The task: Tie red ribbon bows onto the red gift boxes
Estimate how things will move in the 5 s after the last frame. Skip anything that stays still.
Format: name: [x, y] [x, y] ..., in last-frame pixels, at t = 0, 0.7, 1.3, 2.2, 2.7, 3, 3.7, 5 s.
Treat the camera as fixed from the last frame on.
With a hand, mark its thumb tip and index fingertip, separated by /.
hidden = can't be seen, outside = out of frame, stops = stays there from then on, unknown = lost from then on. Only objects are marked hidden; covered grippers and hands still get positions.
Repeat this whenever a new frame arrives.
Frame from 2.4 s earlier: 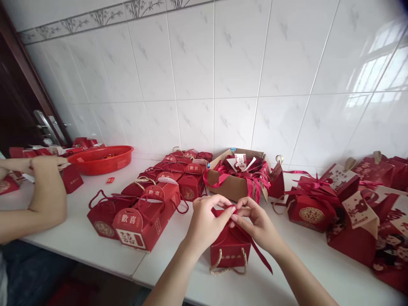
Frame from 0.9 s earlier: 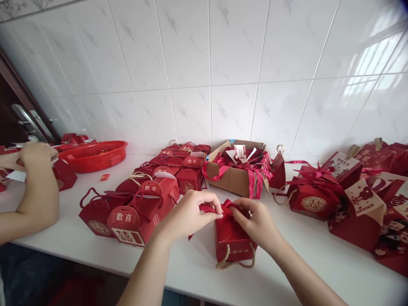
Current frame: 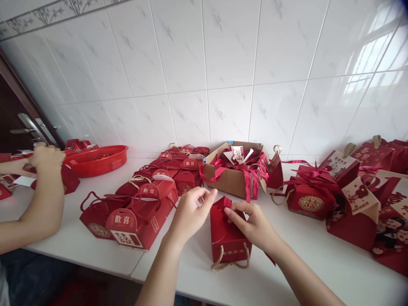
red gift box with gold rope handles: [229, 235] [227, 235] [226, 235] [227, 236] [227, 236] [227, 237] [226, 238] [211, 245]
red satin ribbon: [226, 206] [226, 207] [226, 206] [222, 211] [225, 210] [225, 210] [225, 210] [214, 228]
left hand: [216, 191]/[215, 202] [213, 199]/[214, 204] [226, 214]/[226, 213] [225, 217]/[225, 211] [221, 213]/[224, 212] [225, 216]/[225, 209] [220, 214]/[225, 205] [211, 217]/[217, 222]
right hand: [226, 209]/[232, 227] [227, 208]/[231, 222] [228, 210]/[231, 213] [229, 212]/[224, 211] [231, 210]/[227, 214] [231, 211]/[227, 216] [228, 212]/[228, 222] [223, 234]/[217, 220]

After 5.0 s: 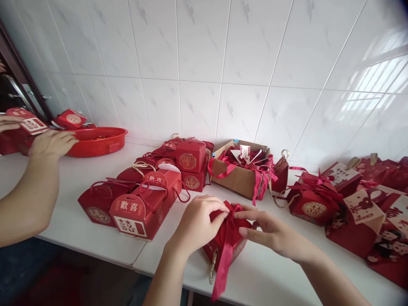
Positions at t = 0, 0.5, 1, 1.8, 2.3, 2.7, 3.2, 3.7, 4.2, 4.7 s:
red satin ribbon: [228, 223] [228, 218] [230, 213] [225, 212] [215, 222] [217, 222] [215, 224] [216, 227] [217, 222] [231, 215]
left hand: [225, 211]/[231, 217] [223, 208]/[227, 216] [222, 203]/[226, 212] [225, 203]/[230, 191] [220, 199]/[226, 189] [222, 200]/[223, 202] [226, 204]/[225, 211] [232, 216]/[226, 218] [226, 206]/[216, 211] [230, 210]/[216, 208]
right hand: [241, 229]/[230, 215] [244, 238]/[232, 215] [246, 204]/[245, 214] [242, 214]/[223, 213] [241, 219]/[218, 227] [238, 219]/[217, 226] [238, 219]/[217, 227] [239, 219]/[218, 227] [241, 217]/[220, 221] [240, 204]/[235, 201]

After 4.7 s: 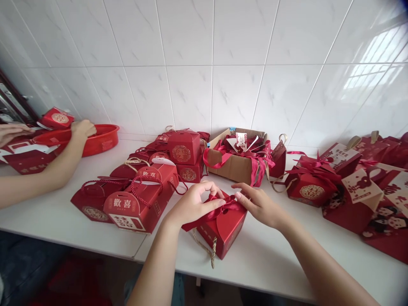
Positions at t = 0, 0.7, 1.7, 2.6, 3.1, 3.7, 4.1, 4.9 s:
red gift box with gold rope handles: [221, 227] [217, 229] [205, 238] [219, 230] [221, 229] [222, 233] stops
left hand: [225, 201]/[210, 200] [226, 203]/[212, 201] [222, 205]/[210, 203] [223, 204]/[210, 200] [223, 209]/[204, 201] [229, 208]/[207, 206] [227, 208]/[208, 207] [219, 196]/[212, 206]
right hand: [235, 194]/[230, 190] [243, 242]/[245, 232] [207, 222]/[206, 232] [233, 201]/[228, 202] [239, 201]/[230, 205] [237, 208]/[231, 210] [239, 201]/[236, 204] [236, 203]/[233, 196]

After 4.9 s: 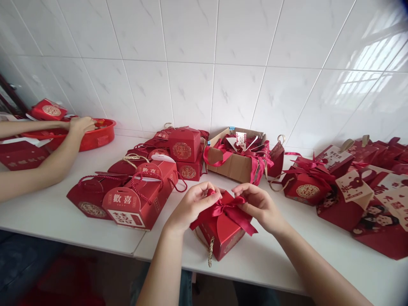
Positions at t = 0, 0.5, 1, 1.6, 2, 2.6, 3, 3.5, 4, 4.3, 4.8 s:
red gift box with gold rope handles: [222, 229] [222, 231] [226, 233] [227, 231] [231, 232] [229, 234] [227, 239] [227, 245] [245, 200] [252, 200] [248, 203]
red satin ribbon: [224, 207] [223, 209] [221, 210] [221, 208] [222, 212] [222, 212] [223, 213] [224, 215] [245, 182] [252, 183] [243, 187]
left hand: [221, 194]/[214, 203] [217, 206]/[216, 201] [225, 192]/[224, 202] [226, 191]/[217, 201] [226, 188]/[226, 204] [223, 193]/[224, 202] [224, 194]/[225, 203] [226, 197]/[222, 207] [218, 183]/[217, 182] stops
right hand: [238, 200]/[234, 194] [238, 202]/[234, 201] [226, 209]/[225, 216] [227, 211]/[230, 216] [225, 213]/[236, 219] [225, 215]/[236, 223] [227, 215]/[238, 226] [229, 216]/[240, 226] [255, 176]/[254, 181] [271, 167]/[260, 171] [252, 185]/[253, 184]

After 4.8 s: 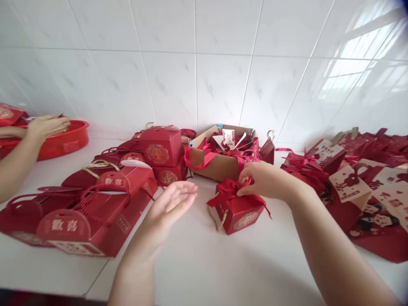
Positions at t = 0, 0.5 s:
red satin ribbon: [231, 191] [238, 186]
right hand: [242, 188]/[243, 186] [250, 185]/[248, 189]

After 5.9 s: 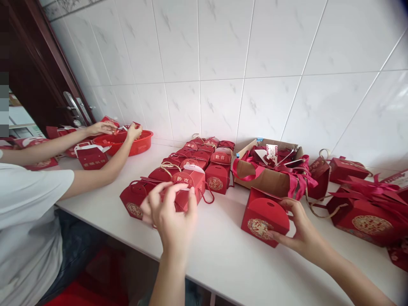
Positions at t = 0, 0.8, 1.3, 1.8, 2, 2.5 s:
red 歡喜 gift box with red cord: [173, 204] [173, 204] [173, 204] [209, 226] [200, 235] [204, 221]
red 歡喜 gift box with red cord: [190, 181] [190, 181] [185, 182] [212, 180] [209, 183] [214, 179]
right hand: [271, 227]/[277, 205] [252, 206]/[261, 184] [188, 192]/[188, 176] [218, 194]/[219, 188] [217, 199]/[218, 198] [218, 192]/[216, 193]

